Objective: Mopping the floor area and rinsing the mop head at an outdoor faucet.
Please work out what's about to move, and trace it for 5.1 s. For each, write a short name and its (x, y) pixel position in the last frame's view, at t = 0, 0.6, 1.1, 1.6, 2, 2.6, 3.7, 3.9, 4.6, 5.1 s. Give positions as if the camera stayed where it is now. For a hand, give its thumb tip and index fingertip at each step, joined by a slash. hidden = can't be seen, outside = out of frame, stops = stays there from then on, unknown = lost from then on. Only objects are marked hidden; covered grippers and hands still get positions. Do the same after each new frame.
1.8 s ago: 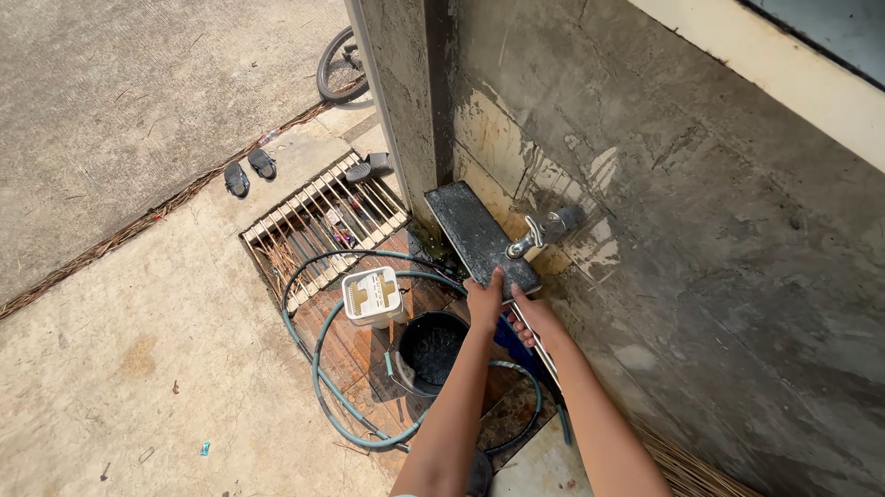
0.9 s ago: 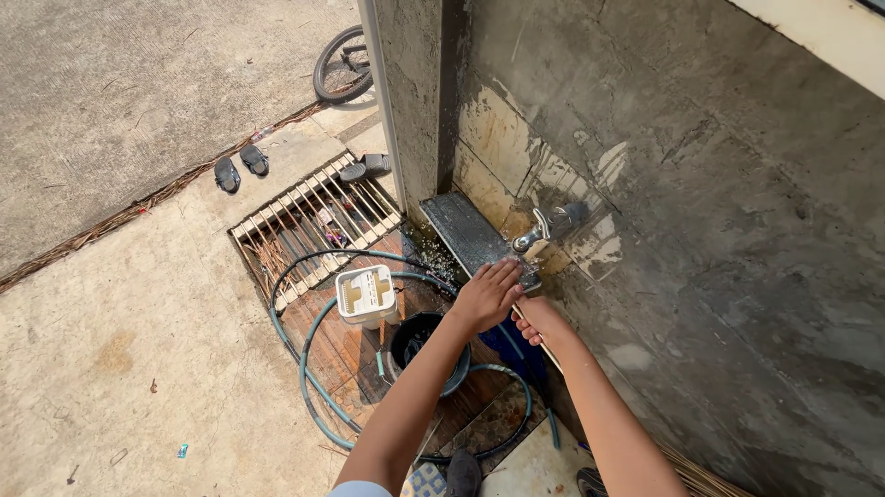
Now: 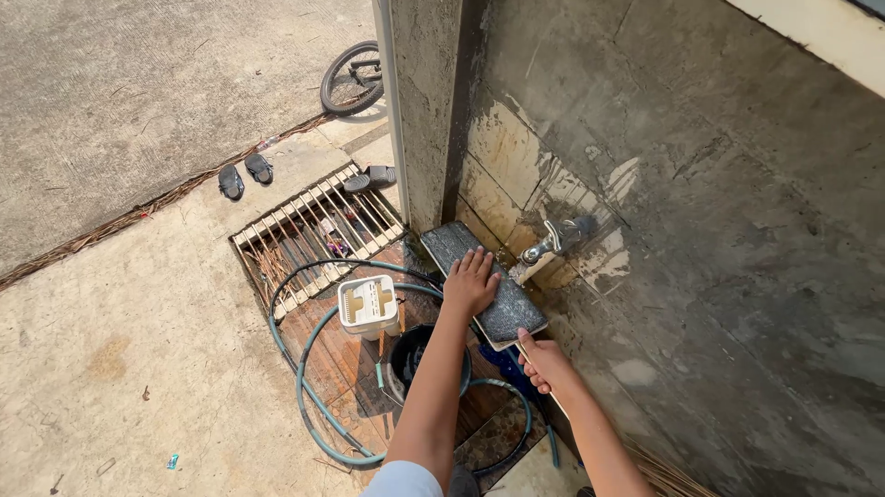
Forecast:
flat mop with metal handle: (491, 293) (505, 281) (514, 298) (528, 306) (528, 313) (523, 322) (511, 258) (492, 236) (519, 320) (530, 354)
left hand: (497, 274)/(489, 251) (533, 304)/(532, 278) (514, 269)/(488, 247) (523, 271)/(487, 251) (509, 263)/(484, 241) (513, 272)/(500, 246) (552, 302)/(549, 280) (521, 296)/(518, 284) (558, 262)/(571, 248) (574, 247)/(538, 219)
right hand: (519, 327)/(525, 360) (539, 331)/(543, 364) (542, 347)/(544, 381) (554, 356)/(555, 391) (562, 364)/(566, 400) (565, 376)/(572, 412) (551, 314)/(553, 349) (531, 279)/(529, 309) (539, 343)/(544, 374) (551, 383)/(558, 415)

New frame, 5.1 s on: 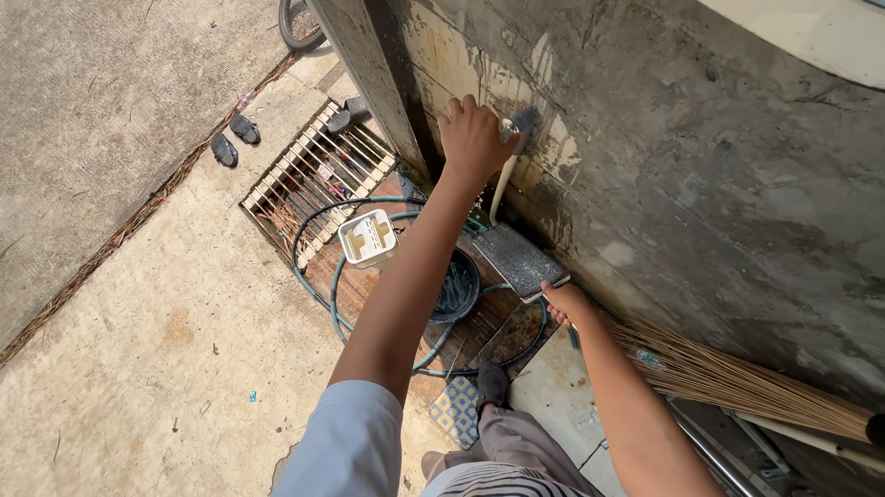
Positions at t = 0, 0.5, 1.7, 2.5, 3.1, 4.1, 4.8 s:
flat mop with metal handle: (517, 260) (508, 267) (450, 238) (446, 270) (435, 295) (506, 336) outside
metal faucet handle: (503, 130) (486, 145) stops
left hand: (521, 148)/(482, 127) (492, 161)/(461, 135) (480, 267)/(466, 267) (439, 234)/(408, 254) (413, 217)/(394, 252) (461, 246)/(439, 268) (609, 396)/(580, 363)
right hand: (541, 282)/(550, 310) (531, 299)/(538, 332) (475, 294)/(494, 323) (469, 328)/(498, 359) (453, 366)/(488, 394) (528, 417)/(541, 462) outside

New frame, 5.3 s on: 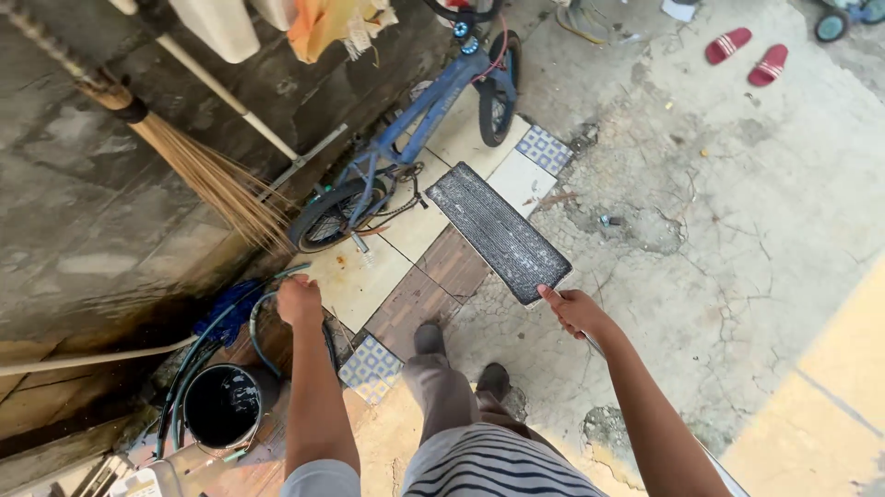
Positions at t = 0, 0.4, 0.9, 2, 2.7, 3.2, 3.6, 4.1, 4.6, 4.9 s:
flat mop with metal handle: (498, 232) (673, 161) outside outside outside outside outside outside outside outside
left hand: (312, 281)/(310, 284) (464, 183)/(464, 187) (624, 89)/(612, 96) outside outside outside outside outside outside outside
right hand: (539, 288)/(563, 316) (684, 224)/(692, 257) outside/(776, 37) outside outside outside outside outside outside outside

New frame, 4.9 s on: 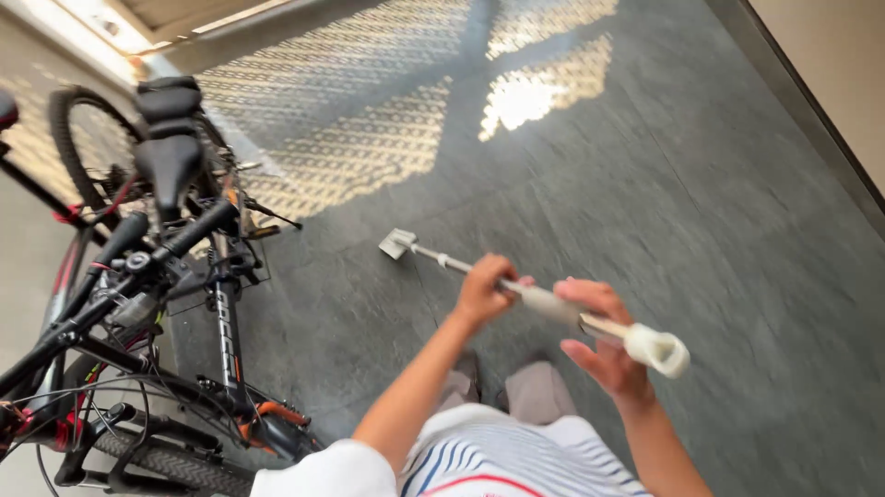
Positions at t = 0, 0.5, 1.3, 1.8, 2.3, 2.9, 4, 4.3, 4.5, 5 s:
flat mop with metal handle: (456, 265) (491, 204) (539, 48) (529, 3) (565, 49) (650, 143) (728, 109) (756, 127) (742, 62) outside
left hand: (531, 284)/(511, 280) (545, 211)/(531, 221) (597, 86)/(580, 90) (581, 72)/(573, 67) (592, 126)/(591, 106) (682, 235)/(678, 229) (741, 194)/(769, 168) (777, 208)/(769, 211) (760, 137)/(743, 144) (648, 24)/(638, 23)
right hand: (551, 349)/(558, 286) (612, 173)/(633, 198) (666, 34)/(651, 70) (605, 30)/(605, 45) (633, 91)/(629, 103) (768, 238)/(750, 245) (873, 182)/(857, 192) outside outside/(862, 115) outside

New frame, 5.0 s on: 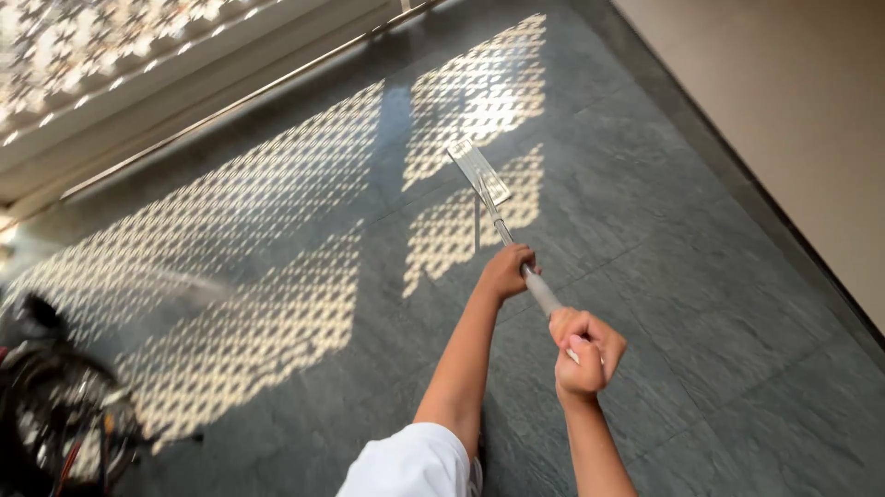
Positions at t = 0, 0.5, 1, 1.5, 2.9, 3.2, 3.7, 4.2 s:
flat mop with metal handle: (501, 226) (407, 388) outside (365, 402) (301, 445) (180, 445) outside outside
left hand: (541, 275)/(528, 271) (478, 393)/(469, 390) outside (463, 429)/(450, 420) (389, 476)/(382, 487) (296, 415)/(293, 421) outside outside
right hand: (576, 348)/(572, 352) outside outside outside unknown

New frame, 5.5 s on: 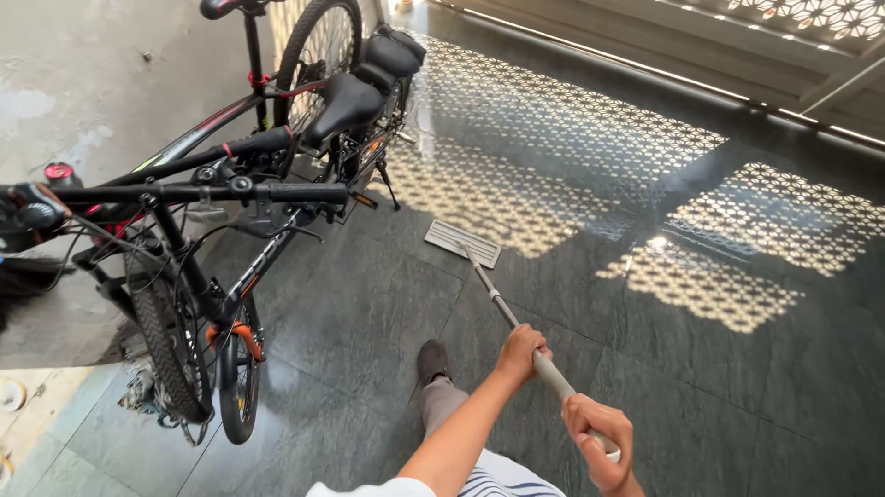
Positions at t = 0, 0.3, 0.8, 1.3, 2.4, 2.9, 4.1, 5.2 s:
flat mop with metal handle: (495, 295) (481, 216) (442, 40) (498, 173) (470, 23) (539, 204) (602, 158) (576, 162)
left hand: (548, 346)/(539, 349) (530, 268)/(522, 271) (443, 184)/(426, 164) (533, 256)/(527, 216) (425, 225)/(420, 210) (510, 273)/(513, 263) (523, 256)/(518, 256) (568, 202)/(572, 189)
right hand: (579, 439)/(585, 437) (568, 292)/(561, 298) (483, 92)/(480, 101) (594, 273)/(594, 281) (486, 80)/(487, 85) (582, 349)/(589, 355) (626, 255)/(624, 264) (569, 212)/(567, 215)

